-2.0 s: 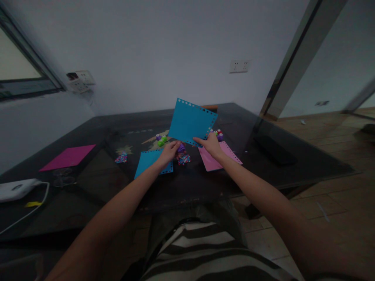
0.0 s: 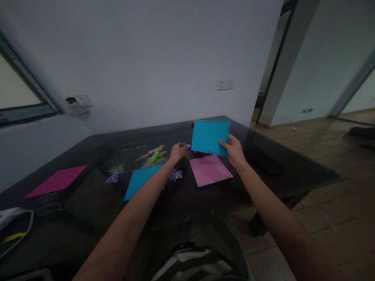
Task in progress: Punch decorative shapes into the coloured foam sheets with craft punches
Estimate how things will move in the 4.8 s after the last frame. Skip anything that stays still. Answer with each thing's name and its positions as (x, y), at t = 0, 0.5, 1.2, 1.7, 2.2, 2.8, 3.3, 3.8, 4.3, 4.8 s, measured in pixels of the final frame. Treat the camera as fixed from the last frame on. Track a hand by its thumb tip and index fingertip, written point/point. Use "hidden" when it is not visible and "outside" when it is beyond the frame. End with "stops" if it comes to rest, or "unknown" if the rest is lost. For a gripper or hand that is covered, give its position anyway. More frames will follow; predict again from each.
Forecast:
blue foam sheet: (210, 137) (194, 154) (203, 157) (209, 166) (208, 169) stops
left hand: (186, 148)/(186, 146) (185, 159)/(183, 162) (184, 159)/(182, 150) (195, 174)/(198, 168) (199, 179)/(199, 169) (200, 181)/(198, 170) (200, 181)/(199, 170) (200, 181)/(199, 170) (183, 164)/(185, 160) (139, 168)/(142, 166)
right hand: (219, 141)/(220, 136) (204, 153)/(206, 147) (214, 154)/(214, 148) (220, 161)/(217, 153) (220, 162)/(216, 154) (220, 161)/(218, 154) (222, 163)/(218, 156) (221, 163)/(218, 157) (213, 156)/(211, 153) (163, 161)/(162, 160)

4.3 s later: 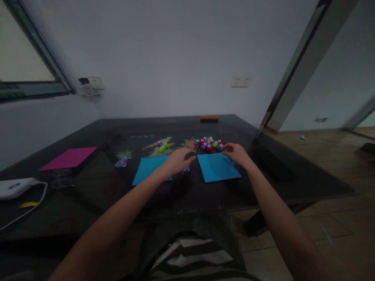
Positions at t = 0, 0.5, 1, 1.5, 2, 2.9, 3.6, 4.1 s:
blue foam sheet: (151, 169) (151, 169) (151, 169) (153, 170) (153, 165) (159, 153) (159, 150) (157, 150)
left hand: (194, 158)/(195, 154) (148, 156)/(150, 155) (152, 166)/(152, 156) (152, 166)/(151, 156) (149, 154)/(145, 150) (156, 163)/(160, 156) (156, 159)/(158, 153) (156, 163)/(159, 151)
right hand: (223, 153)/(221, 150) (172, 152)/(171, 151) (163, 166)/(165, 154) (164, 166)/(164, 155) (166, 155)/(166, 152) (171, 141)/(174, 139) (172, 137)/(175, 137) (172, 133)/(174, 136)

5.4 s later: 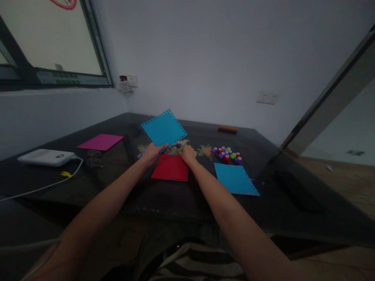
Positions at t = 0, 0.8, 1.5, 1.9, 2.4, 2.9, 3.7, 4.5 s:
blue foam sheet: (164, 130) (179, 136) (189, 136) (192, 137) (193, 137) (193, 138) (195, 140) (196, 140)
green craft punch: (182, 150) (197, 151) (203, 158) stops
left hand: (169, 145)/(168, 143) (184, 149)/(182, 147) (194, 153)/(190, 150) (195, 155)/(191, 151) (196, 156)/(192, 149) stops
right hand: (177, 151)/(183, 148) (193, 156)/(197, 150) (200, 161)/(203, 157) stops

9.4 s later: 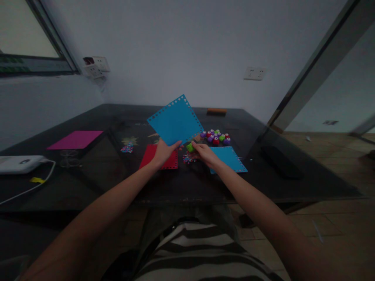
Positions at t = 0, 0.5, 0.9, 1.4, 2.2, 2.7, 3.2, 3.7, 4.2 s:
green craft punch: (190, 148) (192, 146) (193, 147) (192, 146) (190, 148) (192, 145) (204, 133) (205, 133) (203, 136)
right hand: (190, 142)/(189, 149) (192, 140)/(190, 148) (191, 142)/(192, 149) (190, 143)/(191, 149) (189, 145)/(189, 149) (189, 146)/(189, 144) (199, 136)/(202, 129) (203, 134)/(204, 131) (203, 137)/(203, 134)

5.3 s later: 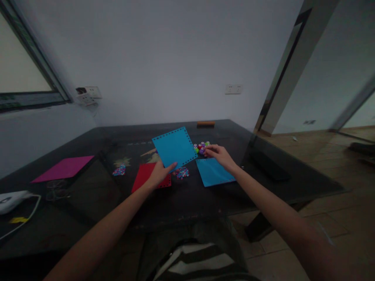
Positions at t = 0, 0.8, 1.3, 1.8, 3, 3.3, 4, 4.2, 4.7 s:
blue foam sheet: (175, 148) (190, 159) (196, 158) (218, 165) (217, 169) (217, 170) stops
left hand: (178, 163)/(176, 163) (188, 175)/(183, 179) (183, 165)/(181, 177) (197, 172)/(200, 169) (201, 182)/(205, 175) (202, 182)/(206, 175) (202, 182)/(206, 175) (197, 173)/(201, 170) (147, 164)/(149, 161)
right hand: (206, 149)/(204, 149) (204, 158)/(206, 155) (210, 153)/(212, 149) (228, 161)/(229, 153) (227, 165)/(226, 157) (227, 163)/(227, 157) (228, 166)/(227, 159) (228, 166)/(227, 159) (198, 161)/(195, 160)

